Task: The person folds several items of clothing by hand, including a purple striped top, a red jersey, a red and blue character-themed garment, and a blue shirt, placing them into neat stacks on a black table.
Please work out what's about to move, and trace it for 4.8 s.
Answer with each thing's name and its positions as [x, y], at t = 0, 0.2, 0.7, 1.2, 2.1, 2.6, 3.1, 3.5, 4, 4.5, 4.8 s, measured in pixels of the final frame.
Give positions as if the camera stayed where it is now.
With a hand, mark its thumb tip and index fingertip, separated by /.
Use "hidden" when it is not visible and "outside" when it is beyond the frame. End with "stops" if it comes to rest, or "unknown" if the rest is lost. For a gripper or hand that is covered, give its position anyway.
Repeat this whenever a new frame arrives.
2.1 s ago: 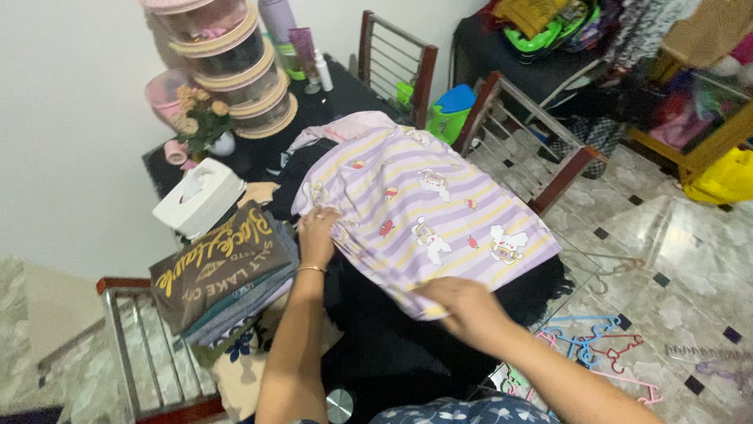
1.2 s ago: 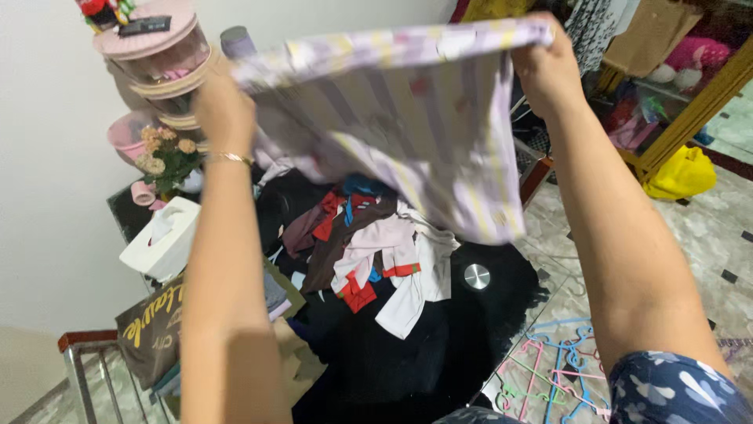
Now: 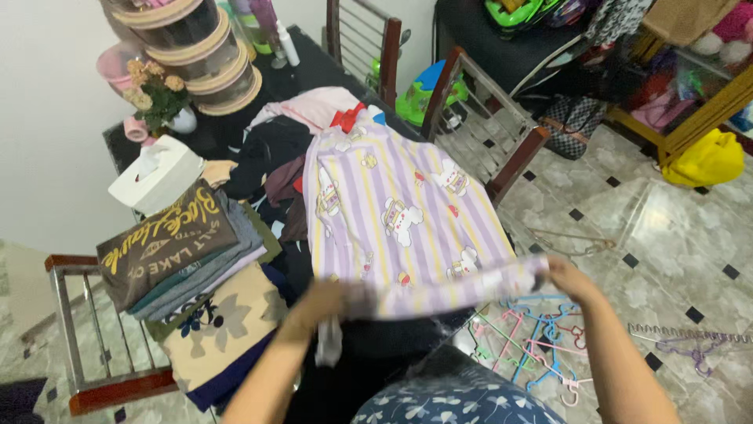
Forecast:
purple striped cartoon top: [406, 224] [404, 211] [403, 207] [415, 232] [404, 241] [411, 243] [418, 263] [421, 274] [407, 273] [366, 276] [370, 273]
left hand: [350, 310]/[353, 295] [351, 239]/[338, 212] [325, 258]/[313, 258] [320, 325]/[307, 340] [319, 182]/[310, 179] [300, 218]/[298, 210] [320, 304]/[327, 299] [387, 319]/[381, 289] [449, 332]/[427, 297] [467, 339]/[454, 320] [405, 301]/[392, 298]
right hand: [527, 269]/[520, 268] [502, 227]/[511, 217] [497, 229]/[512, 235] [540, 255]/[552, 248] [461, 190]/[459, 177] [509, 186]/[511, 183] [536, 242]/[548, 229] [519, 241]/[548, 250] [483, 232]/[479, 226] [377, 287]/[388, 256] [422, 269]/[412, 257]

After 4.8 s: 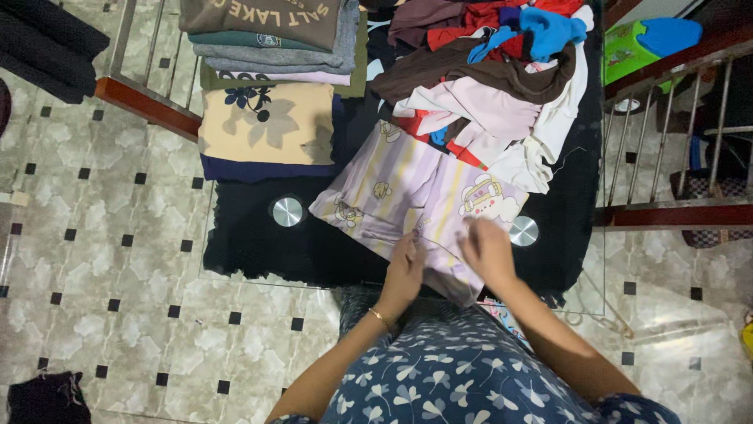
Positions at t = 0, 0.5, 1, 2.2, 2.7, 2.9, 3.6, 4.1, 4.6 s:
purple striped cartoon top: [418, 206] [416, 206] [416, 211] [383, 213] [290, 231] [291, 235] [302, 237] stops
red and blue Spider-Man garment: [471, 24] [471, 24] [471, 24] [471, 24] [471, 24] [471, 24] [471, 24] [512, 19] [512, 59]
bright blue garment: [548, 31] [548, 31] [548, 31] [548, 31] [548, 31] [548, 31] [557, 84] [550, 77] [586, 67]
dark brown garment with lettered waistband: [471, 68] [471, 68] [471, 68] [471, 68] [471, 68] [471, 68] [471, 68] [465, 70] [470, 109]
pale pink shorts with red trim: [471, 114] [471, 114] [471, 114] [471, 114] [471, 114] [471, 114] [497, 190] [485, 226] [485, 226]
black garment: outside outside outside outside outside outside outside outside [456, 13]
left hand: [425, 251]/[417, 237] [398, 254]/[395, 221] [443, 309]/[430, 252] [339, 215]/[316, 222] [247, 216]/[218, 204] [298, 209]/[270, 187] [396, 171]/[388, 135] [442, 136]/[439, 111] [431, 126]/[429, 120]
right hand: [463, 237]/[465, 220] [443, 226]/[445, 198] [473, 237]/[483, 222] [403, 189]/[431, 179] [328, 222]/[334, 209] [352, 199]/[367, 179] [517, 197]/[527, 176] [497, 100]/[507, 99] [482, 43]/[496, 13]

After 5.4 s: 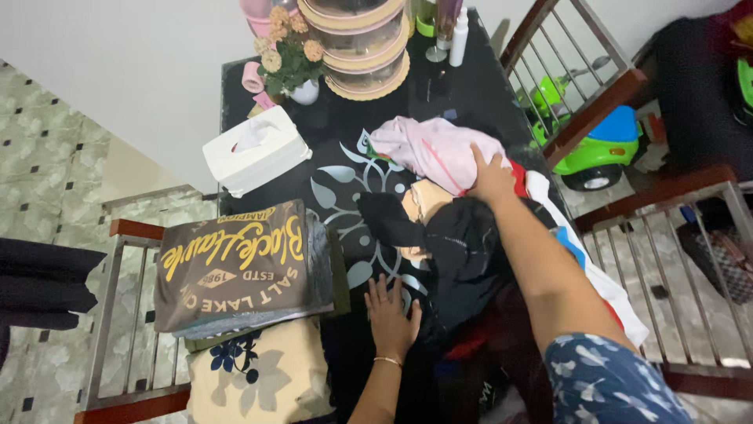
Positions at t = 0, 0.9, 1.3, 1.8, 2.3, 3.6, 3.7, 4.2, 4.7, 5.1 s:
red Ronaldo jersey with pale lining: [438, 151] [631, 227] [630, 315] [630, 315] [630, 315] [630, 315] [630, 315] [570, 261] outside outside
red and blue Spider-Man garment: [482, 336] [478, 354] [532, 327] [548, 358] [509, 345] [473, 398] stops
bright blue garment: [569, 245] hidden hidden hidden [628, 421] [610, 410] stops
white garment: [606, 283] [606, 283] [606, 283] [667, 412] outside outside stops
maroon garment: [380, 261] [380, 261] [380, 261] [518, 334] [633, 331] [568, 274] [562, 278] [594, 323] stops
pale pink shorts with red trim: [515, 411] [515, 411] [515, 411] outside [658, 417] outside stops
red garment with grey stripe: hidden [603, 299] [433, 242] [442, 263] [444, 256] [406, 213] [397, 212] [406, 236] [400, 231] [400, 231]
dark blue garment: hidden [492, 261] [360, 255] [350, 246] stops
left hand: [416, 298]/[397, 277] [463, 325]/[442, 294] [395, 264]/[395, 250] [420, 316]/[398, 304] [446, 342]/[437, 300] [370, 194]/[370, 173] [362, 194]/[361, 178] [414, 296]/[399, 279] [477, 360]/[479, 339] [460, 404]/[460, 390]
right hand: [461, 201]/[475, 144] [599, 183]/[575, 194] [613, 362]/[670, 332] [561, 326]/[583, 306] [698, 348]/[677, 344] [577, 343]/[614, 308] [563, 300]/[596, 276] [509, 234]/[509, 229] [651, 303]/[632, 290] [481, 405]/[473, 403]

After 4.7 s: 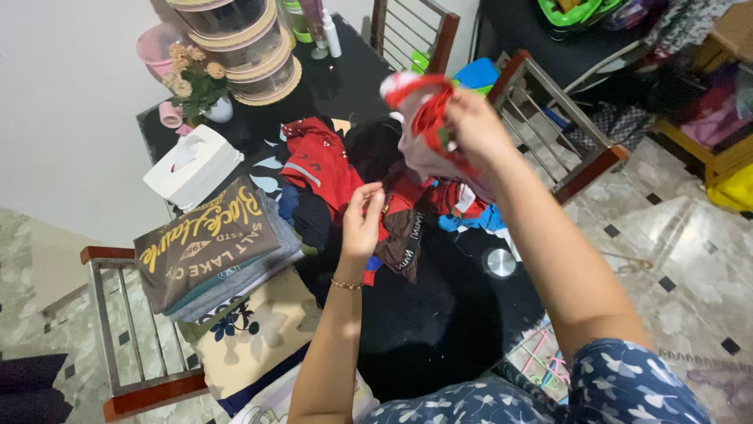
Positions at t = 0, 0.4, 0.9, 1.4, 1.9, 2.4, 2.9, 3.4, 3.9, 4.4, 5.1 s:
red Ronaldo jersey with pale lining: [429, 127] [407, 194] [409, 257] [420, 299] [447, 314] [429, 331] [418, 352] [412, 350] [394, 332] [394, 333] [373, 365]
left hand: [379, 195]/[380, 187] [390, 245]/[390, 241] [293, 305]/[303, 299] [352, 327]/[351, 330] [414, 308]/[418, 292] [405, 292]/[421, 287] [408, 314]/[426, 308] [401, 322]/[401, 313] [356, 310]/[362, 312] [384, 316]/[396, 312] [349, 294]/[358, 291]
right hand: [441, 103]/[430, 102] [398, 231]/[396, 237] [449, 304]/[445, 297] [490, 267]/[477, 271] [480, 262]/[479, 255] [436, 318]/[445, 288] [424, 339]/[426, 284] [422, 294]/[414, 295] [425, 291]/[433, 261] [409, 317]/[410, 303] [417, 312]/[390, 278]

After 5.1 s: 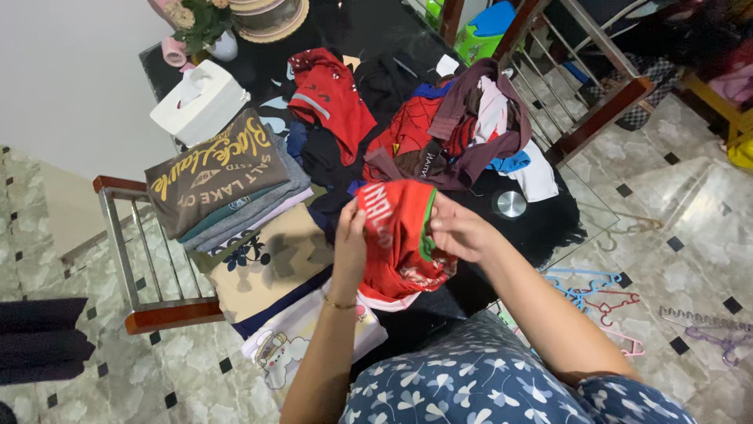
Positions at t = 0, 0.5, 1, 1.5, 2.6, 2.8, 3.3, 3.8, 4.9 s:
red Ronaldo jersey with pale lining: [398, 241] [415, 243] [415, 244] [401, 246] [368, 248] [385, 253] [384, 245] [388, 254] [441, 242]
left hand: [366, 212]/[374, 210] [392, 222]/[395, 232] [414, 236]/[414, 243] [392, 250]/[395, 224] [428, 258]/[418, 233] [406, 236]/[417, 235] [346, 217]/[356, 199] [397, 270]/[393, 271] [395, 262]/[382, 238]
right hand: [433, 225]/[407, 197] [413, 260]/[421, 233] [444, 207]/[423, 210] [416, 239]/[411, 205] [418, 251]/[423, 238] [422, 224]/[430, 203] [432, 266]/[432, 253] [415, 250]/[397, 240] [576, 193]/[565, 191]

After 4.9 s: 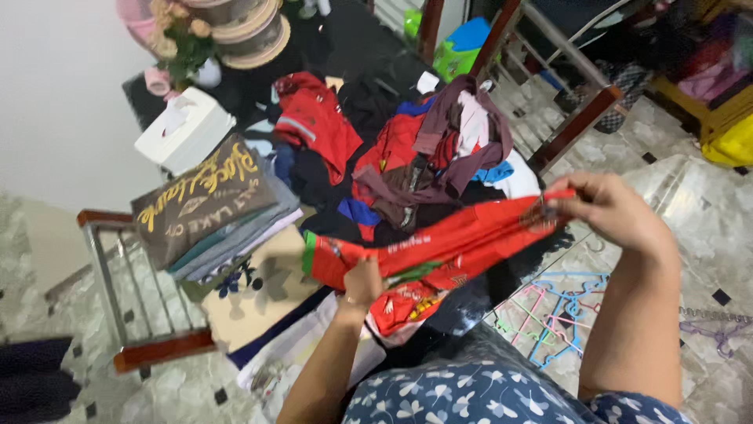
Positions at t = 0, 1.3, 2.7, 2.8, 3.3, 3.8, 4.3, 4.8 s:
red Ronaldo jersey with pale lining: [429, 257] [431, 183] [364, 121] [369, 139] [430, 223] [358, 45] [432, 217] [454, 264]
left hand: [386, 278]/[373, 255] [382, 284]/[381, 274] [361, 147]/[313, 106] [419, 194]/[366, 154] [254, 289]/[257, 271] [142, 116]/[117, 72] [368, 354]/[369, 343] [364, 352]/[367, 345]
right hand: [555, 203]/[546, 202] [514, 237]/[517, 233] [422, 105]/[406, 112] [417, 100]/[398, 105] [670, 92]/[651, 99] outside [555, 272]/[538, 265] [574, 298]/[577, 293]

